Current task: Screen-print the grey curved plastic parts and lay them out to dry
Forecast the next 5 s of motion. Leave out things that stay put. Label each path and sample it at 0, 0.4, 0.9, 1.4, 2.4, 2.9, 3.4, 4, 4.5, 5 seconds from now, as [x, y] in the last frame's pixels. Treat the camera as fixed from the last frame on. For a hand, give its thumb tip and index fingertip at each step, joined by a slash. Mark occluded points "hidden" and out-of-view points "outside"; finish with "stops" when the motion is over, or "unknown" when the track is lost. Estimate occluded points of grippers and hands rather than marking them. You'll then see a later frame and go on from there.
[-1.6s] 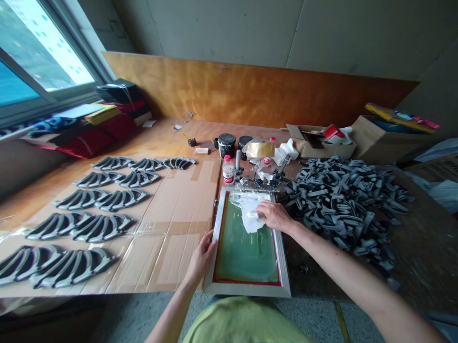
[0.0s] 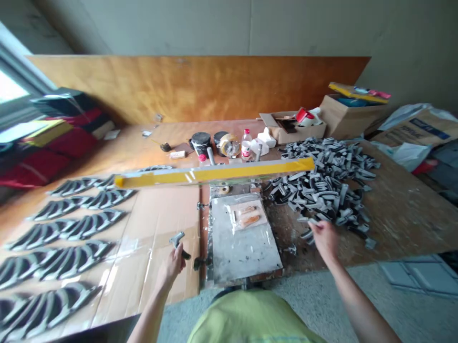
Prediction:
aluminium printing screen with green mesh: [218, 175] [218, 175] [241, 170] [239, 193] [235, 237] [236, 221] [231, 174] [231, 174] [239, 170] [235, 231]
small ink-covered squeegee: hidden hidden hidden [244, 205] [243, 219] [246, 197] stops
grey curved plastic part: [179, 244] [177, 247] [174, 252] stops
grey curved plastic part: [308, 225] [298, 217] [241, 216] hidden hidden hidden [235, 214] [166, 257] [163, 260] [163, 260]
grey curved plastic part: hidden hidden hidden hidden hidden hidden hidden [283, 209] [242, 215] hidden
right hand: [306, 222]/[310, 228] [294, 217]/[300, 216] [245, 217]/[241, 217] [251, 188]/[247, 177] [249, 215]/[242, 219] [256, 179]/[256, 174] [238, 226]/[236, 224] [282, 212]/[285, 213] [246, 218]/[240, 217] [265, 197]/[258, 192]

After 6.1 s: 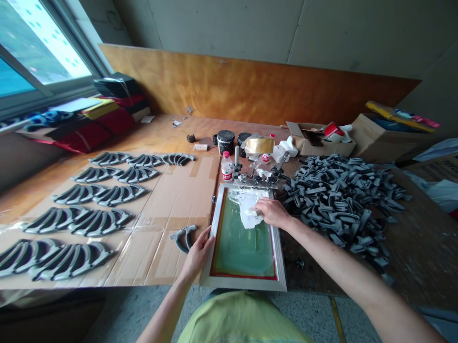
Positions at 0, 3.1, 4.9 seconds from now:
aluminium printing screen with green mesh: [244, 235] [247, 236] [264, 185]
small ink-covered squeegee: [253, 212] [267, 202] [267, 202]
left hand: [214, 236]/[213, 228] [212, 234]/[211, 225] [200, 178]/[211, 181]
right hand: [261, 213]/[256, 216] [271, 193]/[268, 181] [273, 201]/[273, 197]

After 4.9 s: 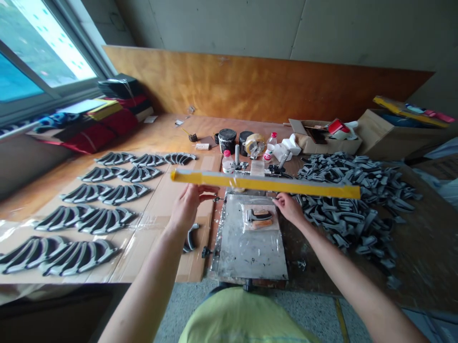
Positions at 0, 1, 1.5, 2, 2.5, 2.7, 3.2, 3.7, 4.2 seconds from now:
aluminium printing screen with green mesh: [262, 185] [260, 172] [260, 172] [254, 222] [245, 234] [244, 234] [245, 236] [253, 215] [249, 174]
small ink-covered squeegee: [267, 201] [267, 201] [267, 201] [267, 201] [255, 200] [256, 218] [257, 220] [265, 194] hidden
grey curved plastic part: [260, 215] hidden hidden [163, 250] stops
grey curved plastic part: hidden [295, 201] [258, 216] hidden hidden hidden hidden hidden [253, 217]
right hand: [274, 201]/[275, 196] [304, 210]/[298, 211] [267, 217]/[260, 213] [282, 199]/[276, 201] [257, 202]/[255, 203] [268, 216]/[260, 221] [265, 219]/[255, 221] [285, 184]/[284, 182] [258, 225]/[259, 224]

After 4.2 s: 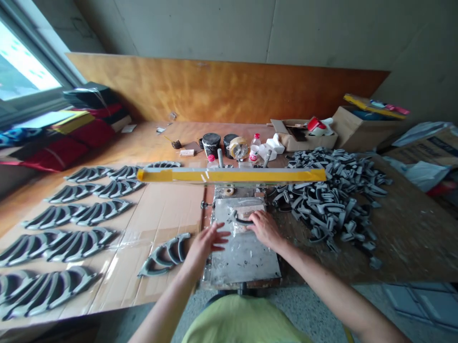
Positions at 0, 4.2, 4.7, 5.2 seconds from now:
grey curved plastic part: [182, 245] [157, 171] [168, 181] [168, 181]
grey curved plastic part: [172, 251] [152, 172] [162, 180] [162, 180]
grey curved plastic part: [161, 257] [147, 173] [156, 181] [156, 181]
grey curved plastic part: [150, 268] [142, 175] [150, 181] [150, 181]
grey curved plastic part: [242, 219] [138, 178] [144, 183] [144, 183]
grey curved plastic part: hidden hidden [309, 225] [257, 219]
left hand: [218, 221]/[224, 223] [168, 182]/[161, 179] unknown

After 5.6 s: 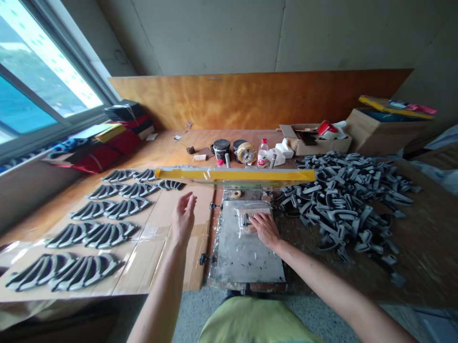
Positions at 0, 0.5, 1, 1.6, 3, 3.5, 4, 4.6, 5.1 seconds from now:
aluminium printing screen with green mesh: [237, 177] [239, 197] [239, 218] [240, 238] [234, 176] [231, 176] [231, 176] [238, 222] [240, 238]
small ink-covered squeegee: hidden hidden [254, 208] [246, 218] hidden hidden hidden [250, 201] [250, 201]
grey curved plastic part: [250, 220] [251, 219] hidden hidden [254, 220] [192, 233] [184, 243] stops
grey curved plastic part: hidden hidden hidden hidden hidden [297, 204] [266, 208] hidden hidden
left hand: [193, 197]/[194, 196] [187, 183]/[196, 195] unknown
right hand: [254, 225]/[249, 221] [250, 228]/[247, 216] [254, 198]/[250, 190] [257, 218]/[252, 221] [260, 223]/[258, 217] [294, 215]/[291, 213] [263, 211]/[263, 214] unknown

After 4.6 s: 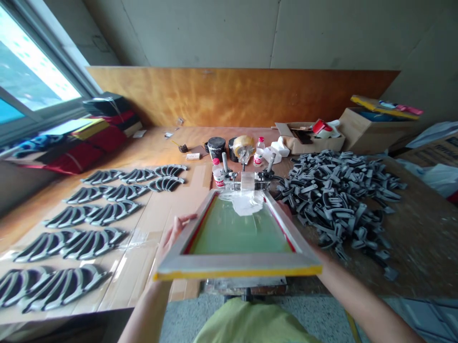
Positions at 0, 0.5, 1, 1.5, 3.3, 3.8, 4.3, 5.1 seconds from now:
aluminium printing screen with green mesh: [240, 229] [240, 242] [240, 243] [240, 244] [233, 178] [237, 190] [240, 238] [240, 242]
small ink-covered squeegee: [255, 201] [255, 201] [243, 219] [254, 207] [254, 207] [254, 207] [254, 207] [250, 222]
grey curved plastic part: hidden hidden hidden hidden [262, 216] [250, 220] hidden hidden
left hand: [184, 219]/[195, 219] [208, 246]/[207, 240] unknown

